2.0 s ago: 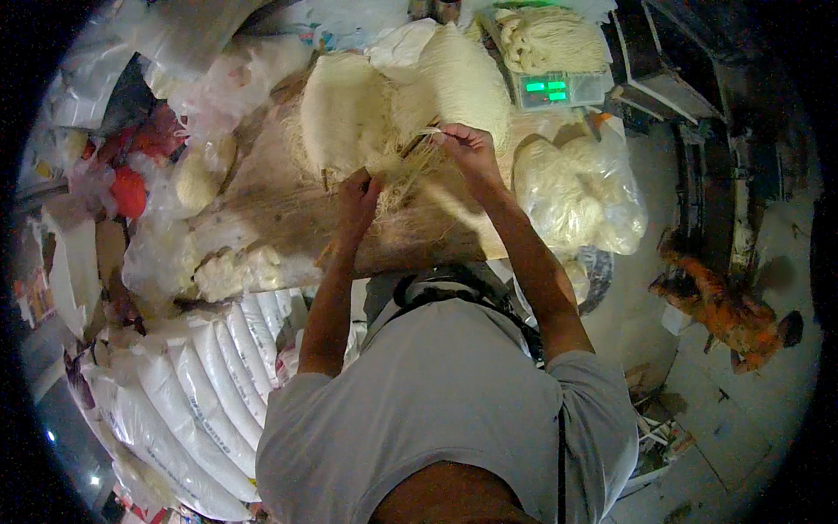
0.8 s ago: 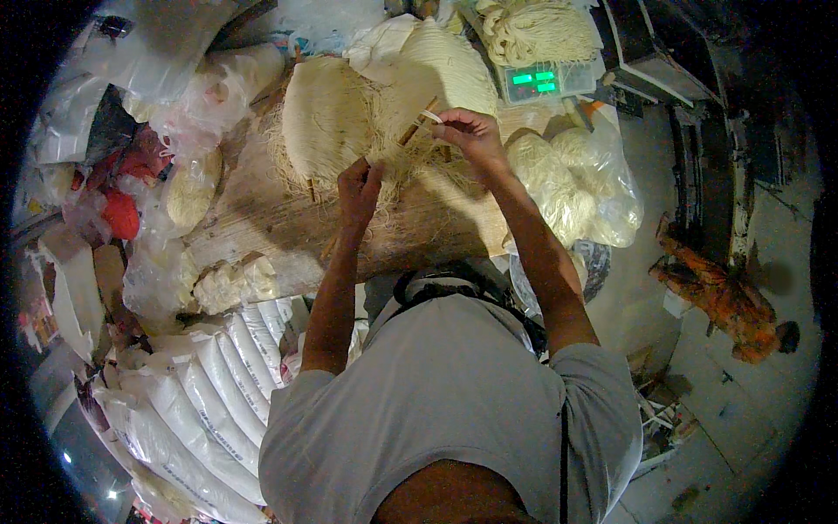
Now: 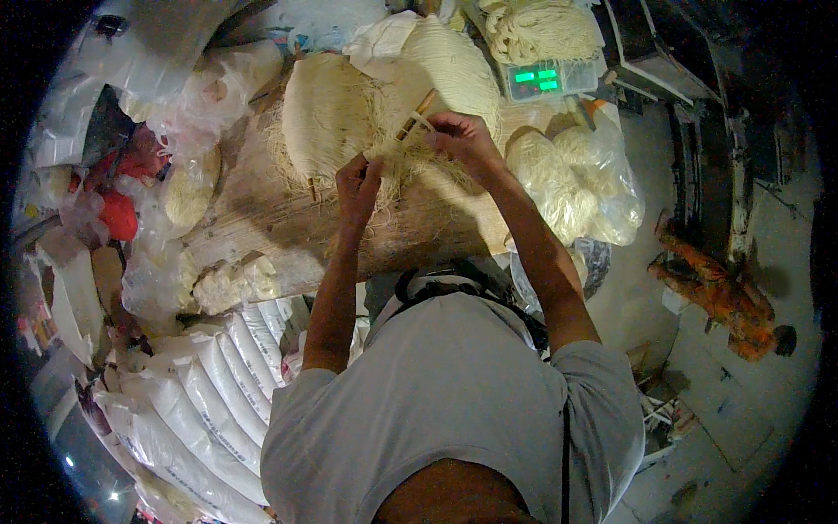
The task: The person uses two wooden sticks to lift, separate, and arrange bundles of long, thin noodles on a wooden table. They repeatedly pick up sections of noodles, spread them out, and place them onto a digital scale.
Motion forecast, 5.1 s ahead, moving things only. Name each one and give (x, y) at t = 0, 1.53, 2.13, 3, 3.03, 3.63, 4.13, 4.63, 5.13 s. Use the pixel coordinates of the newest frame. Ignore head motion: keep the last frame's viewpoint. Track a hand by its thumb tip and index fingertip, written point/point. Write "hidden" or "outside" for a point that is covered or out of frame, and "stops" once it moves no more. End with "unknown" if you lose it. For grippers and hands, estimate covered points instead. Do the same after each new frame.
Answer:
thin wooden stick: (401, 135) (325, 165) (347, 159) (356, 174) (365, 173) (371, 181) (374, 177) (302, 218) (286, 226)
small bunch of noodles: (420, 122) (636, 7) (538, 20) hidden hidden hidden hidden hidden hidden
small bunch of noodles: hidden hidden hidden (381, 176) (388, 172) (396, 186) (407, 171) (524, 92) outside
left hand: (378, 158)/(376, 177) (313, 173)/(325, 182) (340, 182)/(345, 181) (355, 204)/(352, 217) (355, 206)/(351, 218) (371, 204)/(364, 214) (362, 199)/(354, 211) (292, 211)/(300, 206) (274, 212)/(287, 209)
right hand: (429, 139)/(423, 129) outside (457, 83)/(466, 66) (386, 191)/(387, 174) (390, 190)/(390, 173) (391, 202)/(390, 190) (412, 183)/(403, 173) (524, 61)/(519, 64) outside

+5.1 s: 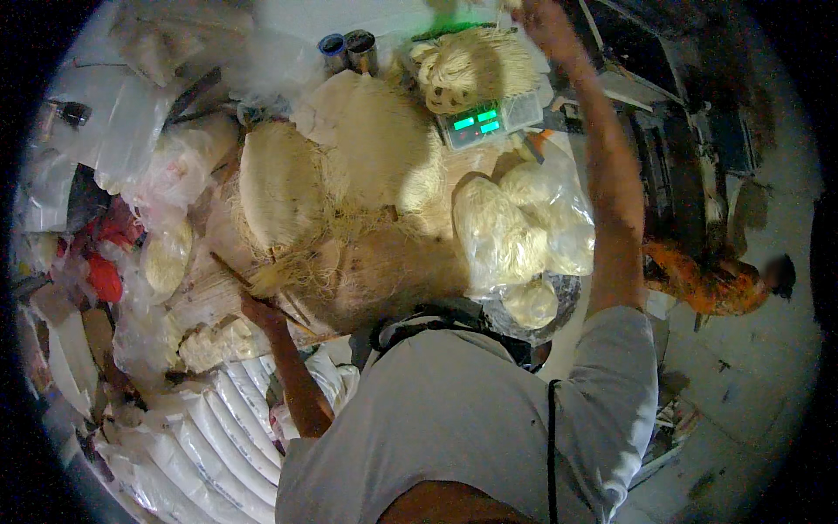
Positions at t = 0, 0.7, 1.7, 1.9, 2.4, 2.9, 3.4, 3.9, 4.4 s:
thin wooden stick: (259, 291) (303, 239) (335, 226) (339, 222) (292, 285) (226, 276) stops
small bunch of noodles: (508, 24) (473, 67) hidden hidden hidden hidden hidden hidden hidden
small bunch of noodles: hidden (301, 256) (328, 255) (328, 250) (377, 255) (377, 239) (429, 154) (475, 85) (474, 85)
left hand: (240, 287)/(252, 283) (298, 266)/(299, 262) (332, 271)/(332, 267) (338, 268)/(332, 259) (284, 294)/(283, 292) (261, 255)/(270, 254) (323, 225)/(333, 233) (340, 220)/(349, 232) (350, 212)/(357, 224)
right hand: (513, 16)/(515, 10) (404, 191)/(400, 172) (331, 272)/(336, 248) (329, 265)/(336, 247) (372, 237)/(372, 242) (378, 247)/(385, 251) (439, 163)/(437, 157) (469, 95)/(469, 90) (467, 98)/(468, 92)

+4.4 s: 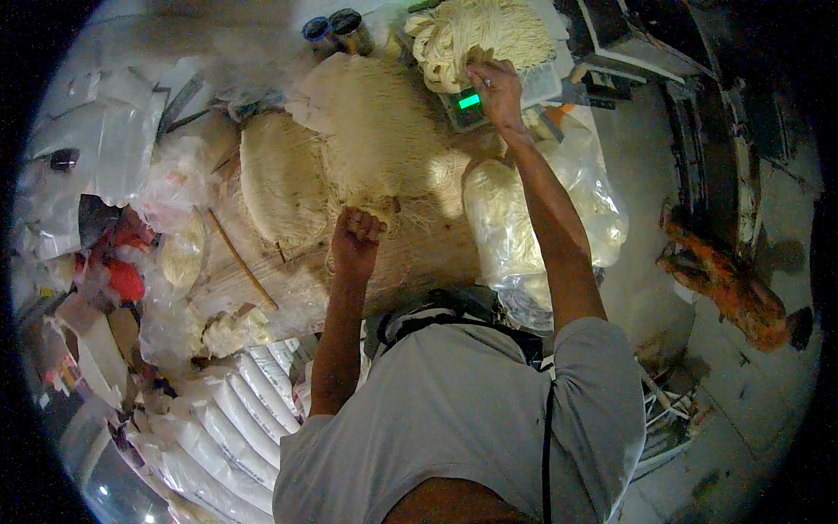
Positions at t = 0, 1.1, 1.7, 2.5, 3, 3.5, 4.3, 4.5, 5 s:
large noodle bundle draped on a stick: (380, 135) (380, 135) (380, 135) (380, 135) (376, 124) (375, 141) (358, 230) (354, 238) (361, 229)
small bunch of noodles: (479, 59) (365, 213) (461, 16) (464, 32) (473, 37) hidden hidden hidden hidden
small bunch of noodles: hidden hidden hidden hidden hidden hidden hidden (397, 176) (411, 158)
left hand: (346, 208)/(353, 221) (324, 202)/(338, 200) (357, 199)/(367, 201) (372, 189)/(396, 202) (369, 172)/(393, 180) (355, 209)/(358, 208) (327, 268)/(331, 284) (331, 270)/(333, 283) (324, 271)/(335, 270)
right hand: (472, 74)/(473, 66) (389, 224)/(384, 205) outside (439, 48)/(446, 41) (376, 94)/(383, 78) (356, 59)/(357, 63) (395, 186)/(397, 186) (404, 177)/(402, 181) (438, 143)/(437, 142)

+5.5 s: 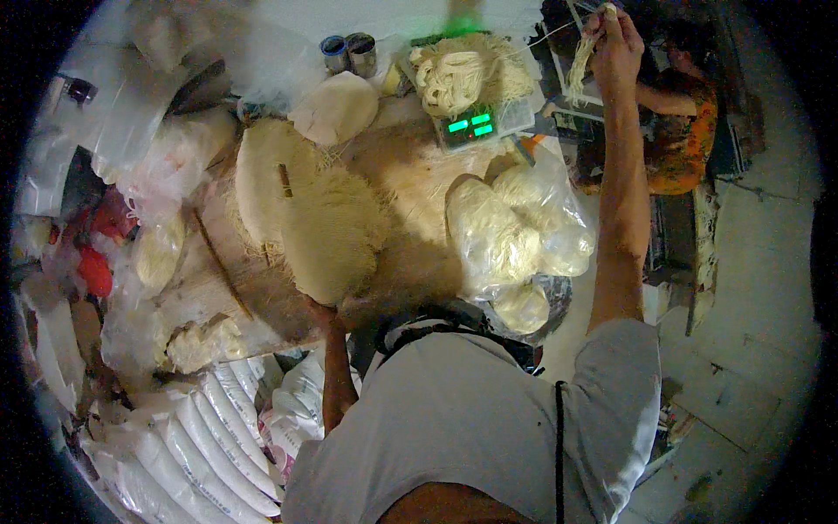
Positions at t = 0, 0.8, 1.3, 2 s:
large noodle bundle draped on a stick: (330, 236) (346, 227) (339, 234) (338, 227)
small bunch of noodles: (583, 55) (472, 71) hidden hidden
left hand: (304, 291)/(314, 284) (304, 275)/(317, 282) (298, 284)/(303, 280) (310, 272)/(320, 277)
right hand: (612, 11)/(601, 10) (414, 172)/(412, 158) (399, 233)/(405, 212) (353, 170)/(350, 160)

